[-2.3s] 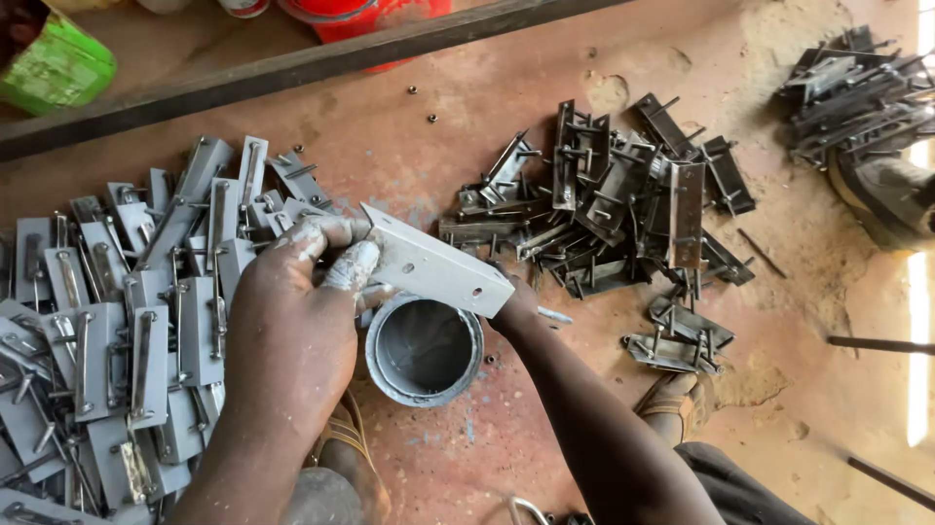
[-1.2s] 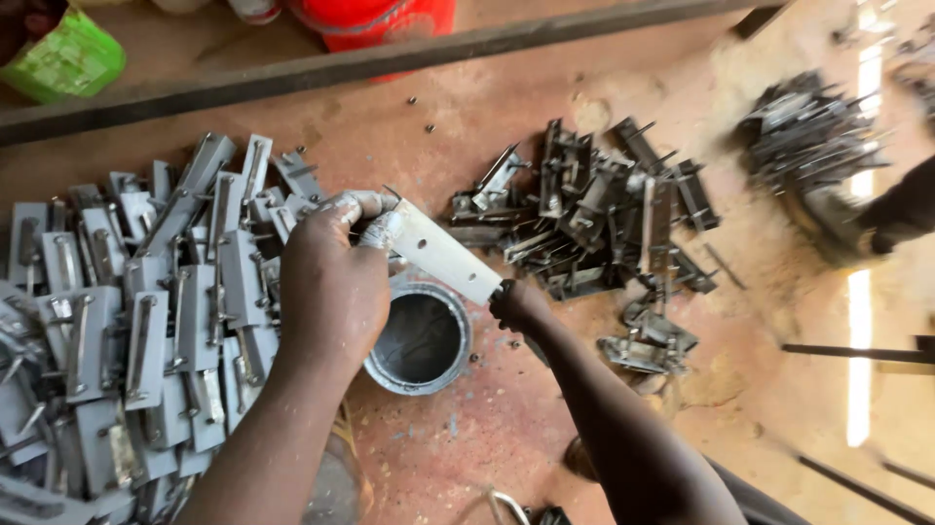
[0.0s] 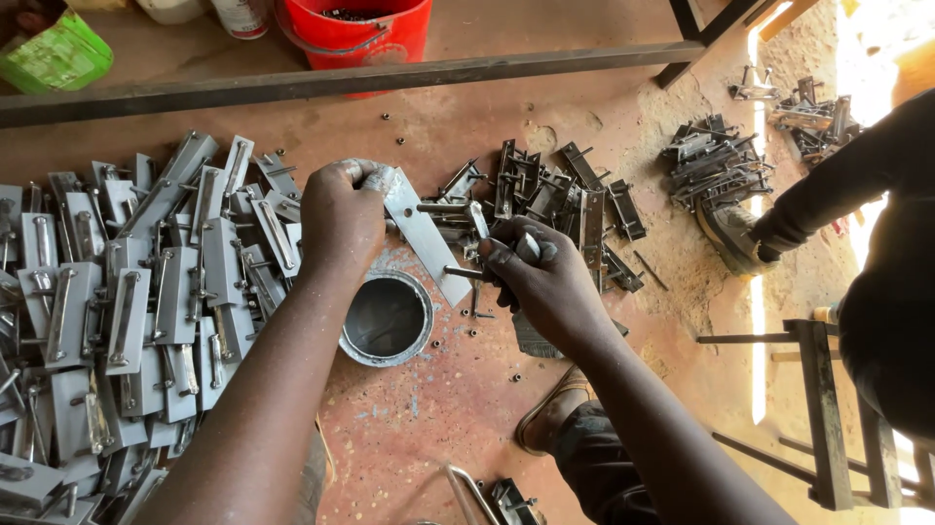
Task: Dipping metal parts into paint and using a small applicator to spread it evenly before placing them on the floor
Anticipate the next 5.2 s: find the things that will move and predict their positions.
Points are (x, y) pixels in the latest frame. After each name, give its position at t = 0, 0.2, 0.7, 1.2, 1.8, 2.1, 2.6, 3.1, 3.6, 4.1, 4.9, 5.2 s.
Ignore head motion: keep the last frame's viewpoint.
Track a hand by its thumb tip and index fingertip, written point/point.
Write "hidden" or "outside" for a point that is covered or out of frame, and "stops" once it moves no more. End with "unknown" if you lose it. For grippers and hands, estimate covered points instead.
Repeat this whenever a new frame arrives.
grey painted angle bracket: (425, 238) (423, 239) (419, 238) (413, 237) (442, 264) (446, 307) (450, 309) (474, 216) (443, 232) (376, 290) stops
grey paint-covered brush: (533, 314) (528, 313) (518, 312) (500, 262) (495, 258) (524, 244) (537, 302) (509, 316) (487, 326) (493, 282) (432, 278) (428, 275)
metal strip with two bolts: (476, 238) (475, 237) (458, 243) (453, 258) (445, 270) (473, 275) (481, 306) (489, 243) (451, 262) hidden hidden hidden
left hand: (385, 174)/(391, 178) (383, 170)/(385, 175) (377, 171)/(385, 175) (385, 179)/(388, 180) (431, 203)/(437, 202) (465, 275)/(469, 275) (449, 239)/(456, 228) (484, 253)/(478, 282) (468, 236)/(474, 265) (383, 296)/(328, 300) (411, 289)/(346, 295) (402, 291)/(338, 302)
right hand: (480, 244)/(484, 253) (476, 246)/(478, 254) (458, 259)/(464, 262) (458, 276)/(464, 263) (460, 270)/(478, 264) (484, 262)/(465, 231) (472, 293)/(475, 294) (494, 238)/(486, 230) (461, 256)/(452, 247) (491, 240)/(499, 255) (450, 255)/(456, 249) (449, 264)/(455, 256)

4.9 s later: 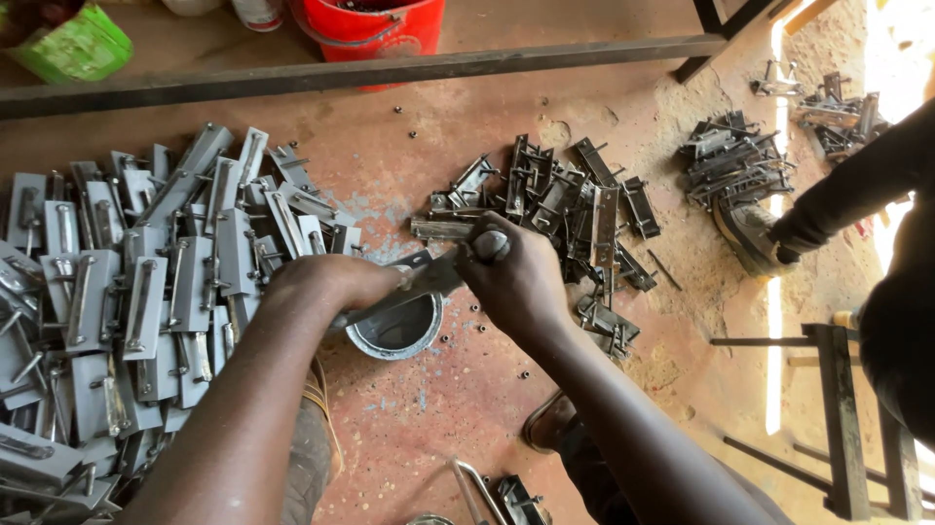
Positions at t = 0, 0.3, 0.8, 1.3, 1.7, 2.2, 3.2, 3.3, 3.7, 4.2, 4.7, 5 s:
grey painted angle bracket: (387, 284) (383, 281) (382, 252) (369, 220) (357, 216) (386, 223) (381, 276) (384, 276) (377, 274) (381, 269) (379, 279) (385, 226)
grey paint-covered brush: (443, 273) (438, 270) (470, 232) (398, 293) (395, 297) (407, 311) (457, 251) (463, 252) (446, 255) (488, 225) (457, 217) (543, 158)
left hand: (421, 284)/(356, 288) (412, 286)/(348, 295) (382, 245)/(341, 273) (360, 226)/(332, 239) (340, 222)/(320, 235) (377, 227)/(342, 235) (389, 266)/(344, 268) (398, 272)/(342, 270) (396, 277)/(331, 266) (398, 258)/(303, 267) (419, 263)/(360, 302) (387, 243)/(365, 263)
right hand: (461, 250)/(467, 244) (460, 259)/(466, 251) (478, 232)/(476, 219) (396, 302)/(401, 297) (385, 301)/(396, 297) (395, 320)/(398, 324) (478, 230)/(474, 237) (487, 230)/(483, 236) (474, 229)/(472, 236) (510, 207)/(502, 211) (474, 214)/(466, 200) (568, 158)/(561, 159)

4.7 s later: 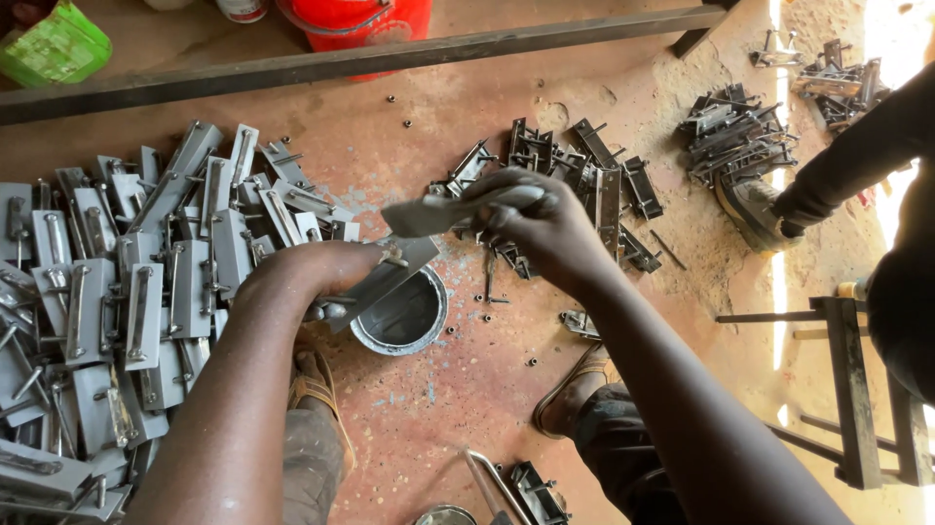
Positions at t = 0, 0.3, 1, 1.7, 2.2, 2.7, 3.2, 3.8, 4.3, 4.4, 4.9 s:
grey painted angle bracket: (383, 277) (384, 221) (372, 155) (340, 130) (352, 139) (363, 162) (469, 249) (446, 196) (441, 220) (449, 228) (441, 255)
grey paint-covered brush: (460, 209) (546, 143) (493, 169) (517, 189) (519, 142) (519, 204) (579, 121) (544, 264) (531, 317) (529, 324) (536, 331)
metal strip with two bolts: hidden hidden hidden (367, 113) (378, 123) hidden hidden (453, 225) (444, 238) (448, 244) hidden
left hand: (423, 259)/(364, 301) (388, 238)/(366, 260) (408, 205)/(324, 149) (382, 190)/(288, 83) (382, 202)/(304, 131) (381, 223)/(313, 155) (476, 303)/(424, 223) (449, 217)/(471, 245) (443, 250)/(452, 272) (446, 267)/(445, 279) (464, 306)/(393, 241)
right hand: (477, 205)/(468, 190) (573, 141)/(565, 142) (528, 154)/(535, 171) (570, 165)/(565, 178) (573, 124)/(563, 138) (546, 167)/(542, 182) (624, 102)/(625, 121) (511, 231)/(524, 237) (477, 290)/(493, 282) (479, 281)/(491, 292) (488, 286)/(498, 294)

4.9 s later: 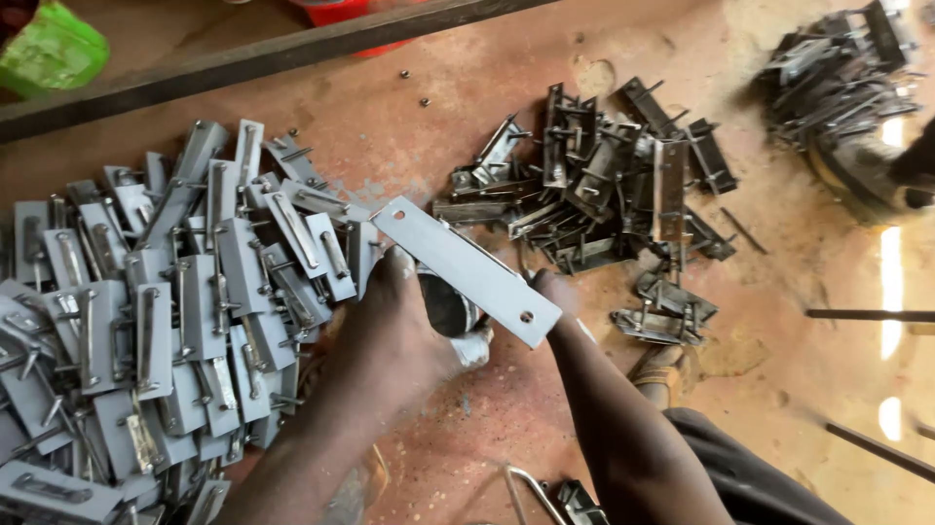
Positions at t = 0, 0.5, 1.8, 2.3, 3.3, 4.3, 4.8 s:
grey painted angle bracket: (466, 271) (460, 254) (469, 215) (457, 225) (496, 254) (528, 251) (307, 364)
grey paint-covered brush: (584, 330) hidden (614, 332) (587, 338) (613, 334) (550, 218) (401, 403)
metal strip with two bolts: hidden hidden (462, 274) (447, 278) (475, 311) hidden hidden
metal strip with two bolts: (526, 268) (521, 263) (540, 193) (499, 207) (502, 252) (510, 212) (299, 358)
left hand: (496, 336)/(407, 255) (484, 310)/(420, 235) (471, 280)/(421, 202) (429, 280)/(410, 201) (481, 320)/(454, 239) (480, 236)/(467, 205) (480, 215)/(495, 162)
right hand: (528, 280)/(540, 287) (537, 289)/(534, 285) (537, 222)/(536, 226) (512, 239)/(508, 235) (475, 272)/(495, 238) (509, 261)/(536, 250) (306, 364)/(334, 364)

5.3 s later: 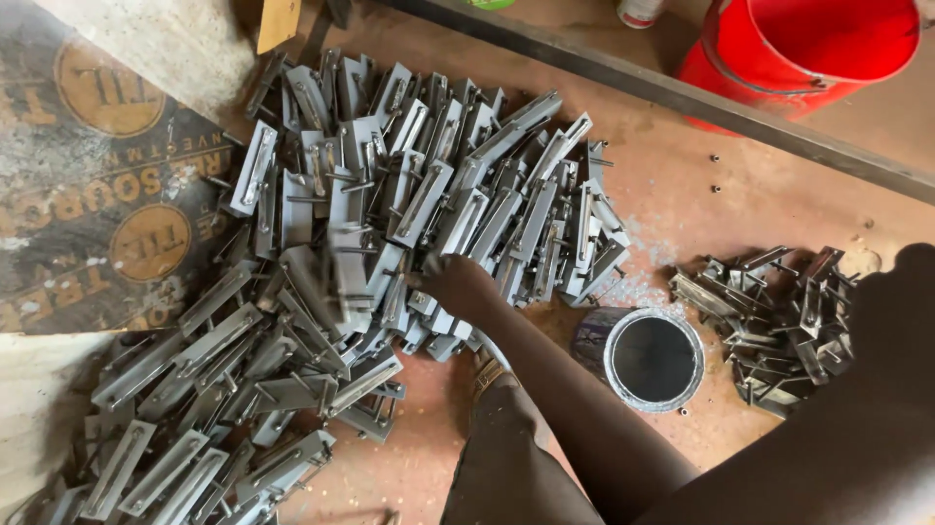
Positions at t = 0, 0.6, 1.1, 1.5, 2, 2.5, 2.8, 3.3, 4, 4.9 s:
grey paint-covered brush: (489, 347) (622, 447) (712, 515) (689, 514) (715, 495) (694, 510) (852, 495) outside outside outside
unpainted steel angle bracket: (790, 501) (790, 501) (790, 501) (753, 471) (672, 420) (695, 429) (885, 393) (905, 394) (903, 346) (866, 335)
metal strip with two bolts: hidden hidden hidden hidden hidden hidden (811, 386) (844, 362) (931, 374) (906, 372)
left hand: outside (917, 392)/(927, 359) (888, 424)/(868, 391) (874, 433)/(860, 405) (869, 411)/(855, 388) (891, 415)/(883, 394) outside/(861, 367) (922, 352)/(911, 371) outside/(894, 350) (934, 332)/(862, 339)
right hand: (441, 303)/(430, 286) (701, 387)/(698, 386) (738, 465)/(756, 477) (707, 452)/(710, 460) (678, 432)/(684, 408) (676, 433)/(672, 444) (867, 413)/(826, 407) outside outside outside

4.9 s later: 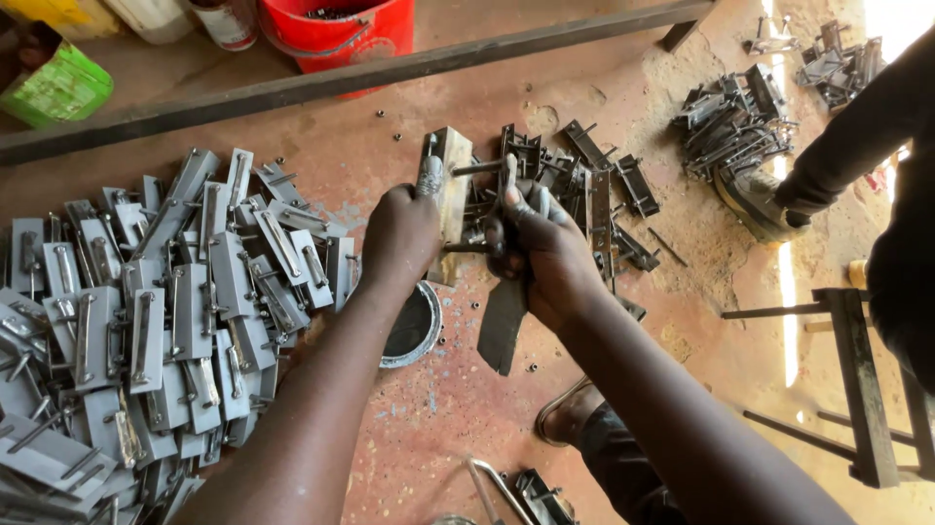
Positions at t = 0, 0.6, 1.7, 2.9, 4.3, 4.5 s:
grey paint-covered brush: (508, 299) (506, 304) (524, 342) (602, 303) (578, 347) hidden
unpainted steel angle bracket: (446, 201) (459, 175) (486, 271) (644, 71) stops
rusty steel angle bracket: (599, 209) (599, 209) (599, 209) (592, 213) (398, 244) (442, 265)
metal strip with two bolts: (505, 204) (495, 210) (494, 262) (645, 71) stops
metal strip with two bolts: hidden hidden hidden hidden (518, 267) (503, 288)
left hand: (430, 182)/(434, 209) (429, 179)/(428, 195) (477, 232)/(435, 231) (477, 311)/(446, 289) (400, 209)/(401, 221) (452, 231)/(461, 246)
right hand: (506, 194)/(502, 204) (491, 205)/(489, 213) (482, 269)/(490, 271) (576, 238)/(595, 241) (506, 254)/(508, 268) (512, 279)/(516, 288)

